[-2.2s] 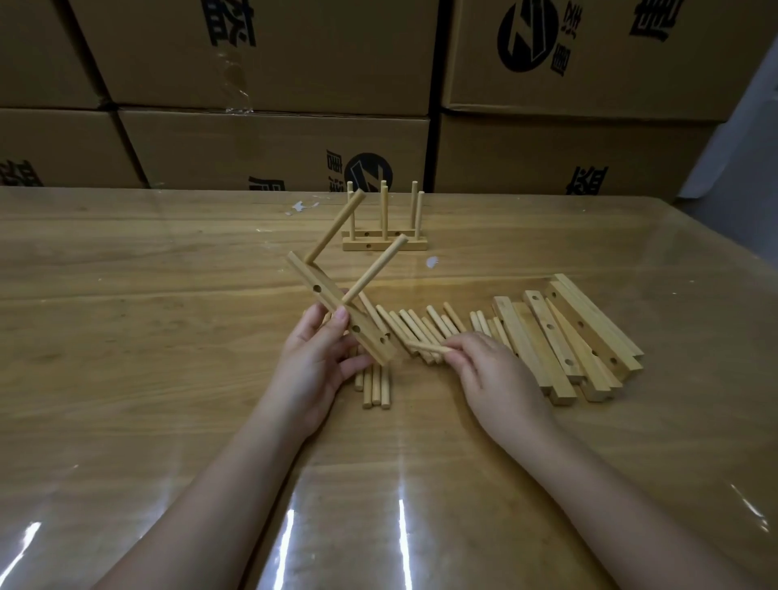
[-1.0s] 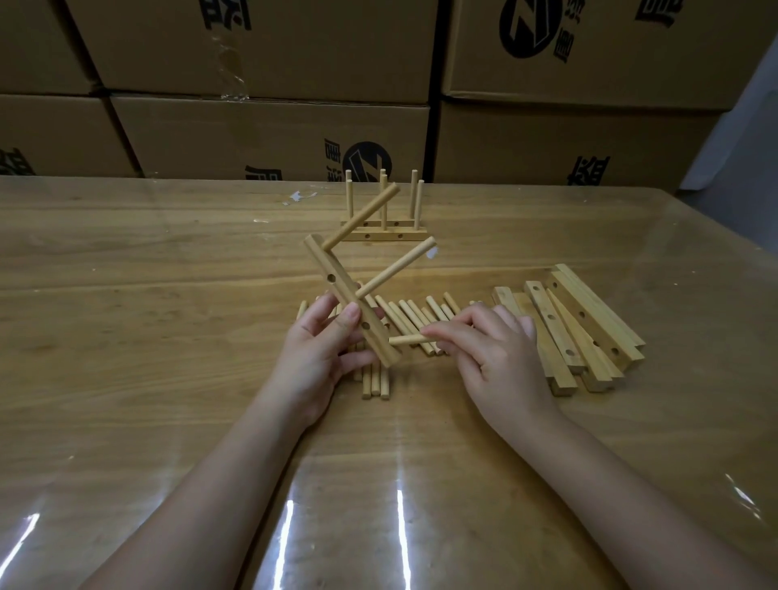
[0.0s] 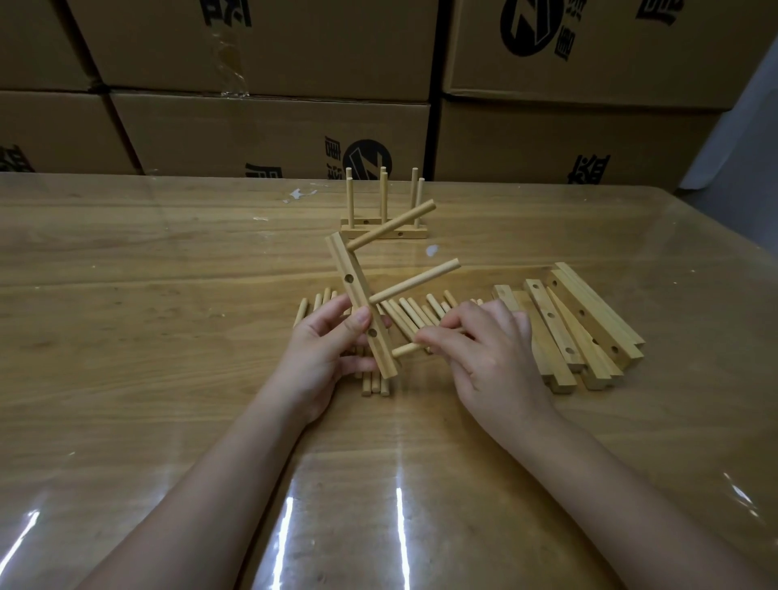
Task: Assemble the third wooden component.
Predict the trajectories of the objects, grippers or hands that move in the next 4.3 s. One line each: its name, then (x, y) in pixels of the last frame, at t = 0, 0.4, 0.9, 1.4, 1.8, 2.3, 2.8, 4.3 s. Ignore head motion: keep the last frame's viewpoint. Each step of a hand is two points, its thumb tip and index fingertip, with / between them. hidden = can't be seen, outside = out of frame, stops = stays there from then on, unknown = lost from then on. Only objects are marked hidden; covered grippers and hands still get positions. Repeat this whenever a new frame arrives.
wooden bar with two pegs already fitted: (363, 305) (357, 300) (359, 301) (360, 303) (361, 304) (362, 303) (353, 306) (410, 301)
round wooden dowel: (433, 341) (428, 322) (433, 327) (433, 330) (433, 331) (433, 337) (429, 289) (470, 250)
left hand: (368, 315)/(380, 299) (363, 307)/(375, 294) (366, 311)/(375, 291) (368, 313)/(377, 294) (366, 313)/(378, 296) (366, 317)/(378, 298) (366, 306)/(361, 293) (358, 305)/(359, 303)
right hand: (450, 348)/(419, 333) (443, 328)/(448, 276) (470, 309)/(455, 296) (467, 312)/(455, 310) (467, 311)/(459, 315) (462, 310)/(461, 333) (440, 327)/(438, 306) (474, 307)/(474, 291)

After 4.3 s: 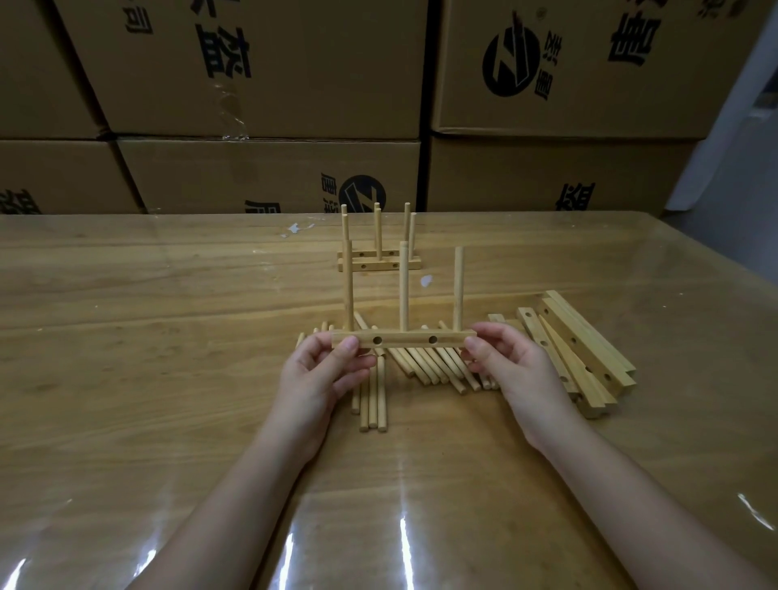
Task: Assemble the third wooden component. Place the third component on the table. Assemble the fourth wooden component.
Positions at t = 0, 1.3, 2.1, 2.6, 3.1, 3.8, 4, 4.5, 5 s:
wooden bar with two pegs already fitted: (402, 338) (379, 273) stops
round wooden dowel: (458, 288) (418, 239) (416, 246) stops
left hand: (353, 341)/(355, 338) (378, 361)/(373, 339) (385, 368)/(382, 347) (383, 365)/(381, 346) (380, 365)/(382, 346) (372, 361)/(384, 359) stops
right hand: (467, 339)/(466, 324) (425, 274)/(423, 260) (421, 274)/(420, 263) (418, 275)/(419, 262) (422, 269)/(434, 252) (475, 368)/(463, 367) (471, 375)/(458, 370) (559, 357)/(573, 332) (572, 358)/(598, 340)

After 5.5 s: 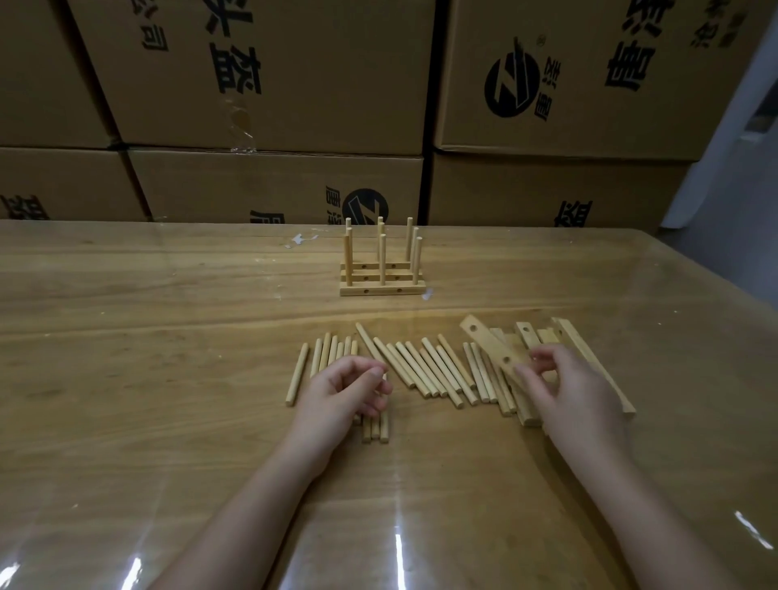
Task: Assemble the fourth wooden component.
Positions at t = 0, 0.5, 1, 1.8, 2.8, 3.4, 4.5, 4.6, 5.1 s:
wooden bar with drilled holes: (509, 360) (406, 395) (387, 355) (363, 366) (371, 375) (390, 389) (398, 395) stops
round wooden dowel: (456, 375) (456, 375) (456, 375) (456, 374) (460, 368) (455, 358) (465, 360) (465, 362) (469, 369)
left hand: (377, 371)/(389, 371) (404, 387)/(407, 378) (385, 373)/(383, 349) (362, 351)/(385, 356) (369, 357)/(391, 371) (389, 373)/(403, 348) (406, 383)/(417, 353) stops
right hand: (516, 361)/(525, 349) (413, 404)/(414, 396) (431, 387)/(430, 376) (455, 395)/(443, 370) (462, 370)/(454, 376) (461, 366)/(456, 353) (469, 369)/(468, 354) stops

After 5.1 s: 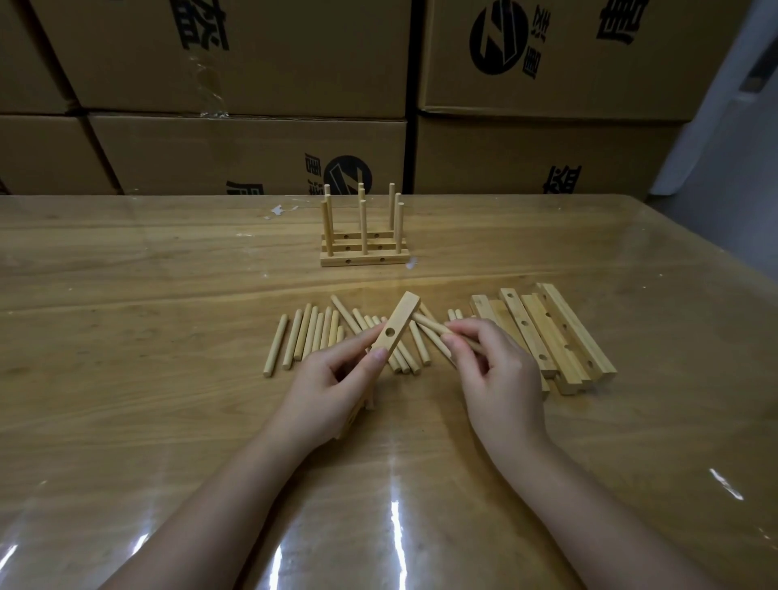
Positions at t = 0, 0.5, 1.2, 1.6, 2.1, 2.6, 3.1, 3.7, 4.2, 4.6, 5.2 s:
wooden bar with drilled holes: (374, 362) (375, 361) (341, 340) (341, 342) (339, 340) (339, 340) (351, 346) (349, 345) (353, 349) stops
round wooden dowel: (449, 333) (450, 335) (394, 275) (393, 276) (391, 274) (386, 269) (409, 282) (411, 288) (418, 300) (423, 306) (428, 310)
round wooden dowel: (439, 344) (439, 344) (439, 344) (421, 347) (434, 306) (408, 322) (380, 341) (385, 349) (393, 354) (398, 360) (399, 363)
left hand: (386, 353)/(396, 316) (388, 356)/(398, 317) (326, 321)/(344, 304) (332, 321)/(347, 307) (328, 319)/(345, 306) (328, 321)/(349, 308) (346, 326)/(363, 315) (348, 328)/(361, 319) (354, 332)/(369, 321) (359, 335)/(371, 328) (364, 339)/(372, 324)
right hand: (447, 335)/(445, 320) (456, 337)/(444, 329) (458, 333)/(451, 317) (430, 358)/(433, 339) (462, 328)/(446, 310) (438, 334)/(423, 321) (412, 356)/(401, 340) (410, 355)/(405, 349) (411, 362)/(409, 351) (409, 370)/(404, 355) (413, 366)/(400, 366)

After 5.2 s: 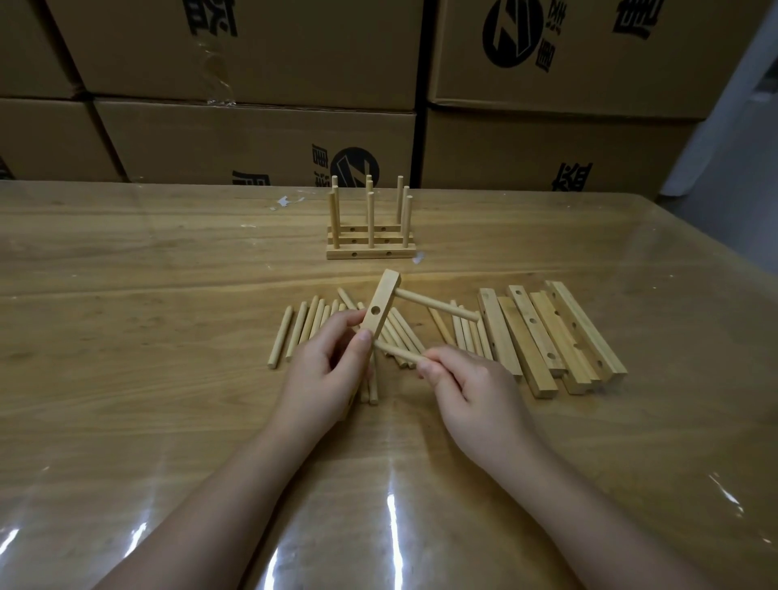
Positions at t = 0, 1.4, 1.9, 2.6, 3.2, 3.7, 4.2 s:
wooden bar with drilled holes: (366, 344) (327, 322) (323, 320) (317, 310) (341, 324) stops
round wooden dowel: (438, 304) (356, 245) (355, 243) (345, 230) (391, 257) stops
round wooden dowel: (412, 356) (352, 291) (351, 291) (346, 273) (387, 305) (389, 309) (391, 314)
round wooden dowel: (444, 328) (434, 343) (457, 358) (406, 358) (381, 378) stops
left hand: (372, 332)/(380, 317) (313, 303)/(337, 296) (309, 302)/(331, 292) (305, 294)/(328, 284) (334, 303)/(351, 293) (331, 305)/(344, 292) (333, 306)/(344, 291)
right hand: (421, 361)/(407, 361) (436, 355)/(430, 358) (453, 352)/(446, 321) (404, 366)/(391, 352) (383, 383)/(368, 368) (389, 380)/(383, 373) (392, 388)/(386, 379)

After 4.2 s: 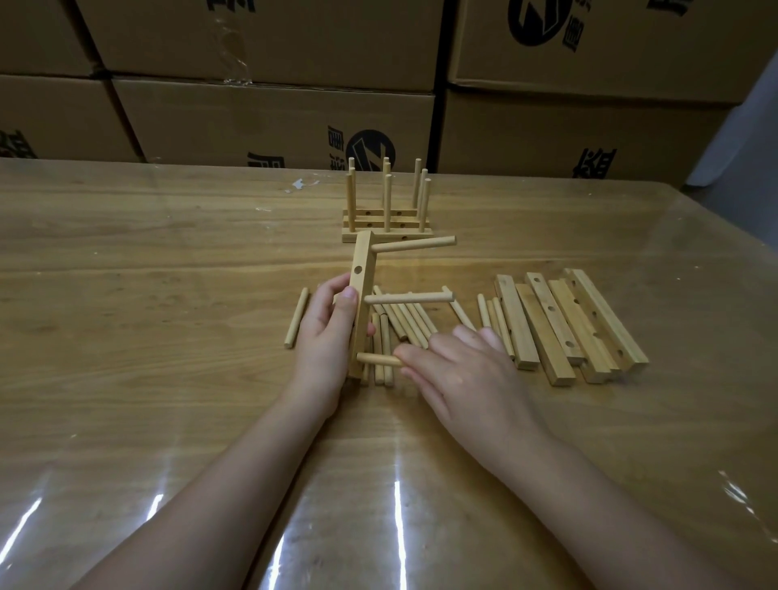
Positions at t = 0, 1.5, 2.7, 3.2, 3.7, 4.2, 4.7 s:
round wooden dowel: (413, 243) (409, 242) (390, 231) (399, 229) (412, 242) (415, 247) (421, 255)
round wooden dowel: (408, 297) (404, 295) (395, 277) (399, 280) (406, 296) (410, 302) (413, 310)
round wooden dowel: (401, 361) (397, 366) (439, 337) (403, 363) (401, 364) (404, 366) (402, 371)
right hand: (408, 369)/(402, 361) (395, 373)/(390, 370) (434, 340)/(421, 335) (400, 373)/(398, 359) (402, 371)/(383, 353) (400, 371)/(385, 356) (400, 372)/(385, 359)

